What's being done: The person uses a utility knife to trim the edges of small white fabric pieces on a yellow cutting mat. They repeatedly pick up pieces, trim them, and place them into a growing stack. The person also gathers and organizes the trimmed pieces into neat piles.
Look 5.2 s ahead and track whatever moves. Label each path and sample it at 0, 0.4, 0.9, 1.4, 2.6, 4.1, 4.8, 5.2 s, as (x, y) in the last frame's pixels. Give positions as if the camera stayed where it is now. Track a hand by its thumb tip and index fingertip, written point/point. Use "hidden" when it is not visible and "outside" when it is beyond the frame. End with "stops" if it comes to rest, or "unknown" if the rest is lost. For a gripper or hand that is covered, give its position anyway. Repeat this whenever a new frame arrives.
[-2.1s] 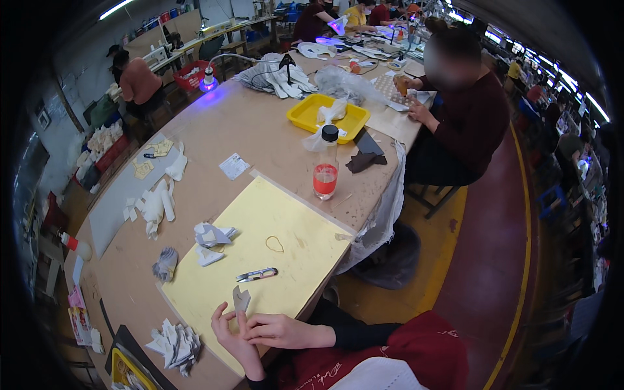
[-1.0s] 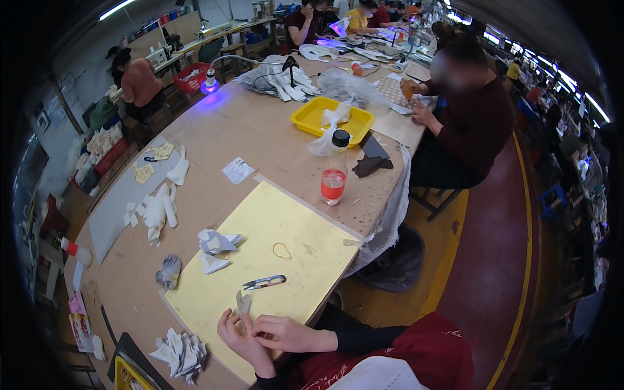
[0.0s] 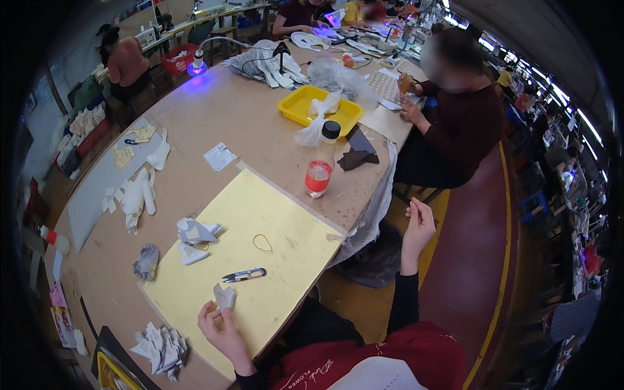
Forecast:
stack of white and grey fabric pieces: (166, 353) (166, 353) (166, 353) (166, 353) (166, 353) (166, 353) (179, 351) (183, 355)
small grey-backed white fabric piece: (224, 296) (224, 299) (225, 298) (228, 296) (136, 338) hidden hidden hidden
left hand: (225, 312)/(225, 317) (224, 313)/(223, 318) (226, 312)/(224, 317) (227, 311)/(225, 314) (140, 341)/(124, 335) (167, 371)/(158, 363) (184, 369)/(154, 358) (196, 361)/(170, 354)
right hand: (414, 204)/(412, 201) (406, 217)/(409, 216) (395, 225)/(394, 219) (397, 219)/(398, 213) (258, 277)/(251, 274) (242, 314)/(235, 310) (234, 326)/(229, 322) (204, 359)/(177, 339)

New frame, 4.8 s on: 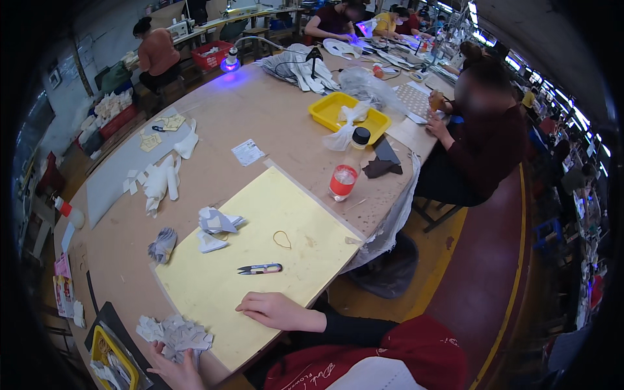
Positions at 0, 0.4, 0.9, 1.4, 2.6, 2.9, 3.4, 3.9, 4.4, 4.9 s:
stack of white and grey fabric pieces: (185, 337) (191, 340) (192, 351) (183, 343) (184, 346) (180, 350) (187, 345) (192, 347) (246, 299) (238, 298)
left hand: (188, 356)/(158, 343) (201, 348)/(176, 340) (195, 351)/(165, 337) (190, 346)/(162, 331) (176, 353)/(170, 346) (182, 357)/(165, 345) (211, 352)/(174, 334) (211, 351)/(182, 334) (260, 309)/(231, 285) (260, 309)/(229, 284)
right hand: (245, 315)/(240, 311) (210, 347)/(185, 325) (204, 356)/(176, 344) (193, 353)/(171, 333) (199, 349)/(176, 328) (204, 346)/(180, 325) (206, 346)/(185, 312) (214, 350)/(184, 316) (276, 302)/(246, 270) (258, 299)/(243, 275)

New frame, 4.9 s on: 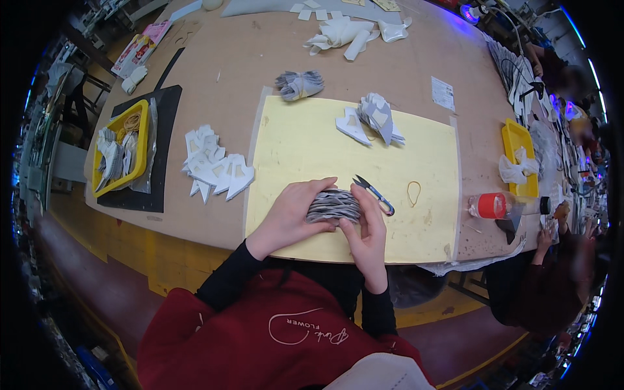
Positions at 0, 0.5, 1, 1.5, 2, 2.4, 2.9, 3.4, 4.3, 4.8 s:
stack of white and grey fabric pieces: (333, 206) (335, 206) (333, 205) (330, 205) (326, 208) (328, 214) (330, 208) (326, 212) (325, 214) (329, 220)
left hand: (333, 228)/(333, 182) (332, 227)/(335, 181) (320, 236)/(332, 180) (319, 225)/(333, 183) (314, 229)/(322, 188) (316, 225)/(327, 192) (307, 206)/(310, 194) (242, 190)/(221, 158) (327, 222)/(328, 189) (325, 222)/(332, 186)
right hand: (343, 220)/(354, 188) (373, 219)/(376, 215) (335, 235)/(333, 223) (332, 230)/(328, 213) (327, 226)/(353, 193) (317, 236)/(348, 190) (336, 220)/(340, 194) (327, 225)/(338, 198) (318, 245)/(363, 194) (314, 240)/(366, 194)

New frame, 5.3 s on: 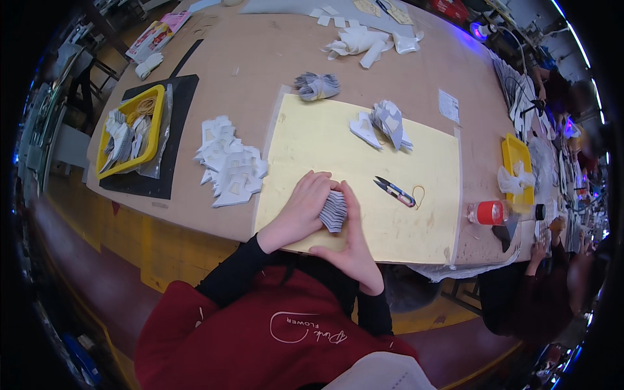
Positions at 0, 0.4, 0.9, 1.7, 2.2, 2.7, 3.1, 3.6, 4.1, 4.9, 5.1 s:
thread snips: (396, 192) (396, 192) (396, 192) (414, 187) stops
stack of white and grey fabric pieces: (333, 211) (338, 213) (356, 209) (324, 194) (287, 200) (300, 187) (309, 186) (313, 188) (310, 183) (268, 170) (281, 173)
pointed white fabric piece: hidden hidden hidden hidden (299, 198) (356, 189) (374, 182) (373, 173) stops
pointed white fabric piece: hidden hidden hidden hidden hidden hidden hidden (340, 168) (370, 172) (369, 162) (369, 162)
left hand: (327, 213)/(337, 187) (334, 228)/(339, 189) (344, 248)/(345, 174) (332, 209)/(336, 191) (292, 211)/(295, 191) (304, 198)/(301, 181) (311, 197)/(308, 184) (319, 197)/(320, 185) (316, 191)/(314, 177) (269, 178)/(273, 162) (279, 183)/(284, 166)
right hand: (309, 244)/(347, 186) (320, 224)/(340, 193) (383, 195)/(358, 192) (394, 199)/(401, 187) (313, 207)/(318, 201) (362, 193)/(365, 189) (377, 191)/(385, 179) (342, 197)/(349, 187) (376, 191)/(384, 179) (330, 187)/(337, 176) (328, 188)/(333, 180)

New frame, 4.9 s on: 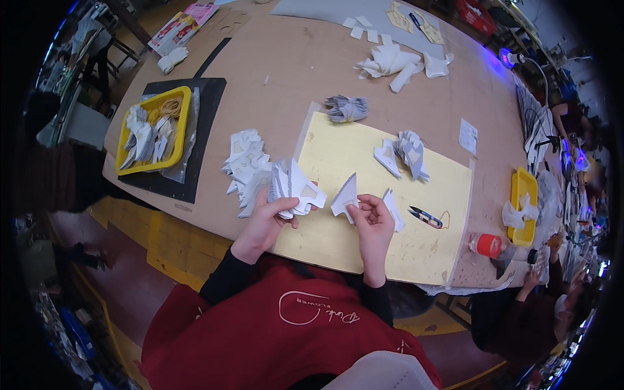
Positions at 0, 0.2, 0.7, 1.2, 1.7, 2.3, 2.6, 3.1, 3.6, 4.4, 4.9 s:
stack of white and grey fabric pieces: (294, 189) (307, 193) (316, 202) (288, 179) (320, 201) (323, 200) (328, 201) (330, 204) (297, 186) (329, 201) (325, 200)
pointed white fabric piece: hidden hidden (359, 198) (331, 201) hidden hidden hidden hidden hidden hidden hidden
pointed white fabric piece: hidden hidden hidden hidden (348, 207) (357, 207) (379, 202) (385, 201) stops
left hand: (296, 199)/(299, 180) (304, 204)/(309, 185) (328, 213)/(327, 196) (290, 187)/(289, 170) (334, 216)/(333, 190) (337, 214)/(334, 188) (337, 213)/(333, 188) (339, 218)/(336, 194) (299, 194)/(298, 174) (336, 212)/(333, 185) (332, 208)/(333, 187)
right hand: (349, 207)/(356, 197) (347, 207)/(352, 200) (358, 211)/(361, 203) (342, 212)/(342, 205) (353, 216)/(360, 204) (356, 216)/(360, 207) (382, 214)/(390, 201) (358, 219)/(365, 205) (350, 207)/(354, 198) (353, 223)/(360, 205) (359, 220)/(363, 204)

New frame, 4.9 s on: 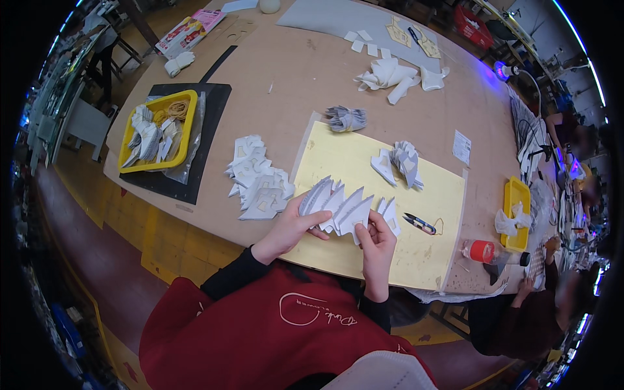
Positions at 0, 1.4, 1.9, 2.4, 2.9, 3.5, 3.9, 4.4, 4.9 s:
stack of white and grey fabric pieces: (324, 205) (326, 209) (313, 193) (325, 213) (328, 207) (320, 206) (335, 205) (331, 215) (331, 215)
left hand: (331, 213)/(331, 193) (331, 218)/(329, 196) (315, 201)/(316, 189) (323, 206)/(337, 199) (332, 210)/(340, 198) (321, 203)/(329, 200) (329, 207)/(325, 199) (185, 328)/(177, 331) unknown
right hand: (356, 225)/(359, 209) (351, 222)/(358, 205) (347, 214)/(351, 202) (361, 215)/(360, 211) (399, 221)/(405, 216) (371, 221)/(376, 219) (417, 228)/(418, 222) (505, 367)/(522, 356) unknown

